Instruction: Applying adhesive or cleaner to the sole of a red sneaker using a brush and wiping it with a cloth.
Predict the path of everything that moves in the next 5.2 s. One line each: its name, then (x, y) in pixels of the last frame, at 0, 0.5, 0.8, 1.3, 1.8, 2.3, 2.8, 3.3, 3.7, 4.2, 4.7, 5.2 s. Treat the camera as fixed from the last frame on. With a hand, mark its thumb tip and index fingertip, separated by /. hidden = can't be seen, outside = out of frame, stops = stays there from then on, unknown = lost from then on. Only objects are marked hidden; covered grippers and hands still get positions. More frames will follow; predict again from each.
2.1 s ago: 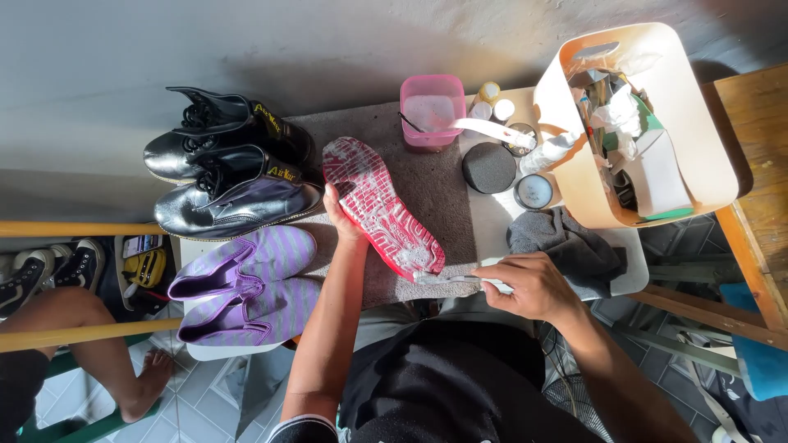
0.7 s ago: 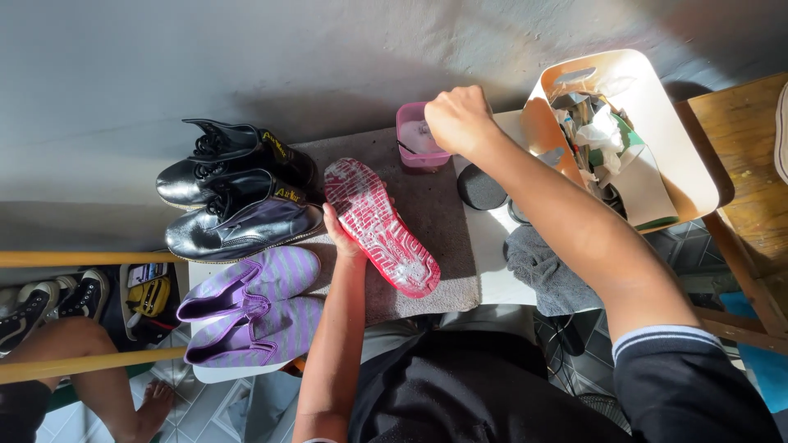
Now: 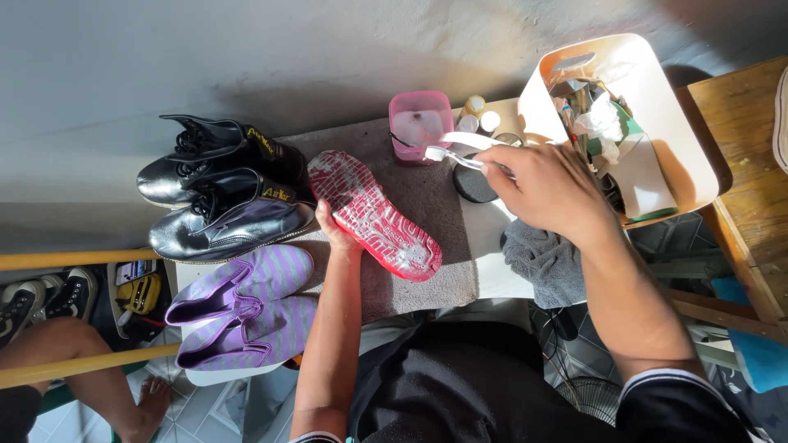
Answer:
red sneaker: (372, 217) (368, 221) (368, 222) (369, 221) (369, 223) (370, 225) (370, 225) (373, 223) (375, 225) (378, 225) (380, 226) (390, 253)
gray and white toothbrush: (468, 161) (476, 275) (466, 283) (475, 263) (462, 256) (450, 257) (437, 234) (421, 244) (418, 243) (413, 228) (407, 232) (424, 205)
left hand: (322, 200)/(346, 175) (322, 208)/(338, 180) (318, 202)/(331, 172) (316, 196)/(328, 168) (315, 197)/(331, 167) (314, 205)/(329, 179) (314, 207)/(326, 184) (317, 204)/(334, 181) (320, 205)/(336, 186) (324, 202)/(340, 185) (324, 193)/(357, 171) (341, 190)/(392, 178)
right hand: (495, 155)/(484, 170) (484, 285)/(474, 272) (479, 291)/(470, 281) (487, 269)/(478, 260) (477, 264)/(465, 252) (459, 260)/(449, 255) (451, 238)/(440, 233) (439, 243)/(429, 242) (430, 240)/(420, 243) (424, 225)/(423, 231) (424, 222)/(422, 230) (437, 206)/(429, 208)

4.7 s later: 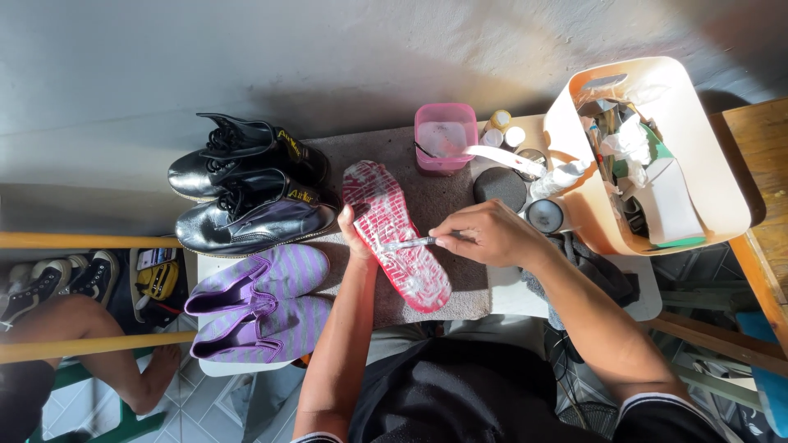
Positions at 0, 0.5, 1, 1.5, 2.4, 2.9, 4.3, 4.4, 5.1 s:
red sneaker: (394, 234) (402, 261) (404, 266) (408, 268) (403, 265) (398, 267) (393, 261) (393, 261) (396, 240)
gray and white toothbrush: (422, 242) (440, 217) (446, 215) (457, 210) (469, 222) (474, 228) (454, 245) (447, 266) (463, 187)
left hand: (342, 197)/(376, 178) (359, 195)/(410, 187) (362, 195)/(414, 189) (365, 197)/(417, 195) (372, 193)/(421, 196) (371, 192)/(421, 198) (369, 183)/(423, 193) (367, 187)/(422, 197) (350, 189)/(405, 187)
right hand: (439, 234)/(437, 242) (453, 220)/(445, 221) (459, 219)/(451, 221) (471, 217)/(460, 213) (486, 231)/(476, 224) (490, 240)/(482, 229) (468, 256)/(457, 252) (463, 269)/(454, 265) (471, 134)/(468, 135)

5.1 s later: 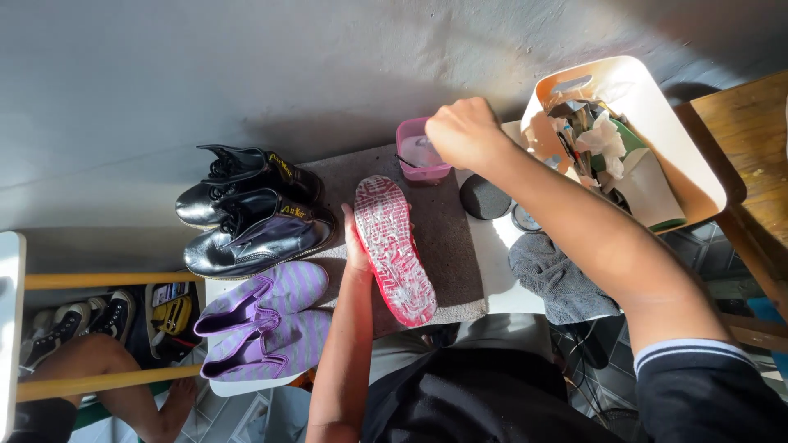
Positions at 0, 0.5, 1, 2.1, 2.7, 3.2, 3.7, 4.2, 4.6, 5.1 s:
gray and white toothbrush: (445, 191) (450, 137) (453, 150) (417, 263) (423, 292) (437, 309) (444, 299) (455, 306) (444, 284) (427, 266)
left hand: (345, 205)/(397, 200) (346, 203)/(403, 197) (345, 211)/(402, 197) (357, 208)/(394, 205) (359, 206)/(394, 204) (356, 205)/(394, 204) (354, 205)/(391, 202) (354, 203)/(390, 201) (363, 204)/(396, 204) (360, 206)/(399, 205)
right hand: (451, 144)/(449, 144) (462, 129)/(476, 143) (482, 148)/(468, 159) (443, 258)/(424, 259) (447, 283)/(431, 292) (460, 295)/(444, 306) (467, 289)/(446, 296) (479, 294)/(459, 300) (469, 276)/(451, 279) (447, 259)/(429, 261)

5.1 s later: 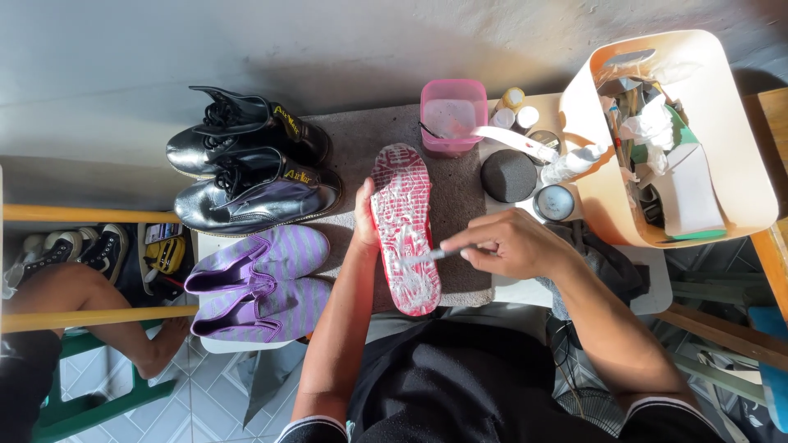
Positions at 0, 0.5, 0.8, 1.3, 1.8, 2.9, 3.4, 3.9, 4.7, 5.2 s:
red sneaker: (405, 228) (409, 226) (409, 234) (412, 240) (412, 242) (413, 243) (407, 235) (404, 231) stops
gray and white toothbrush: (441, 253) (432, 229) (430, 208) (430, 213) (444, 186) (449, 183) (448, 222) (452, 235) (425, 309) (440, 310)
left hand: (371, 173)/(412, 175) (375, 173)/(418, 179) (380, 174)/(423, 180) (380, 173)/(426, 180) (384, 174)/(432, 182) (388, 174)/(433, 181) (387, 167)/(430, 175) (382, 162)/(423, 171) (376, 158)/(417, 166) (373, 164)/(414, 170)
right hand: (464, 249)/(443, 248) (459, 228)/(433, 225) (458, 214)/(434, 206) (457, 215)/(435, 211) (469, 196)/(447, 186) (470, 193)/(451, 184) (470, 230)/(446, 222) (475, 241)/(451, 231) (452, 305)/(428, 306) (466, 310)/(442, 310)

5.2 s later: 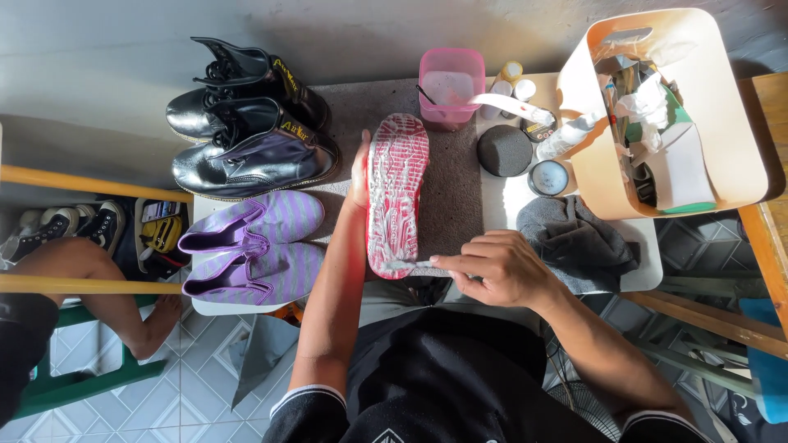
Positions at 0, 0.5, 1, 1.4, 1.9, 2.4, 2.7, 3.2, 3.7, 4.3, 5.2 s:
red sneaker: (396, 197) (396, 195) (394, 198) (394, 201) (394, 202) (391, 206) (391, 207) (392, 211) (393, 212) stops
gray and white toothbrush: (428, 265) (446, 248) (445, 199) (444, 200) (443, 207) (461, 177) (463, 161) (461, 166) (454, 157) (422, 242) (410, 227)
left hand: (370, 128)/(410, 138) (371, 129)/(413, 140) (373, 131)/(413, 142) (377, 128)/(418, 140) (379, 128)/(420, 140) (382, 129)/(422, 142) (385, 132)/(424, 145) (384, 137)/(424, 150) (386, 140)/(426, 152) (385, 144)/(423, 155) (383, 147)/(422, 158)
right hand: (455, 266)/(431, 264) (473, 254)/(448, 249) (467, 209)/(447, 200) (468, 207)/(445, 201) (464, 212)/(444, 206) (479, 188)/(463, 179) (482, 172)/(467, 162) (482, 174)/(468, 170) (470, 168)/(456, 157) (444, 243)/(421, 244) (434, 233)/(410, 226)

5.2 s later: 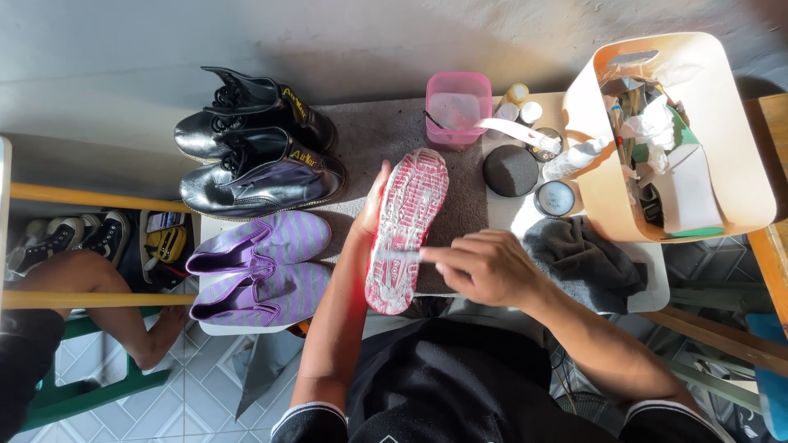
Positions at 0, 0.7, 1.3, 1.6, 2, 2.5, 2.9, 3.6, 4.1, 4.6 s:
red sneaker: (404, 230) (405, 230) (405, 230) (394, 221) (391, 226) (366, 225) (361, 223) (358, 225) (363, 222) (368, 223)
gray and white toothbrush: (417, 256) (410, 289) (412, 310) (432, 290) (441, 255) (485, 150) (495, 104) (464, 125) stops
dark gray cloth: (584, 262) (584, 262) (584, 262) (584, 262) (584, 262) (584, 262) (584, 262) (584, 262) (570, 252) (570, 243)
left hand: (388, 166)/(427, 175) (388, 168)/(427, 176) (388, 168)/(426, 174) (386, 172)/(425, 178) (384, 173)/(423, 181) (366, 194)/(405, 203) (352, 191)/(392, 202) (352, 196)/(386, 210) (348, 204)/(377, 216) (352, 202)/(376, 218)
right hand: (441, 262)/(418, 254) (434, 289)/(408, 285) (435, 310)/(409, 309) (459, 287)/(438, 284) (464, 259)/(443, 249) (522, 182)/(502, 150) (504, 118)/(505, 80) (520, 180)/(521, 145) (571, 292)/(584, 255) (577, 276)/(588, 247)

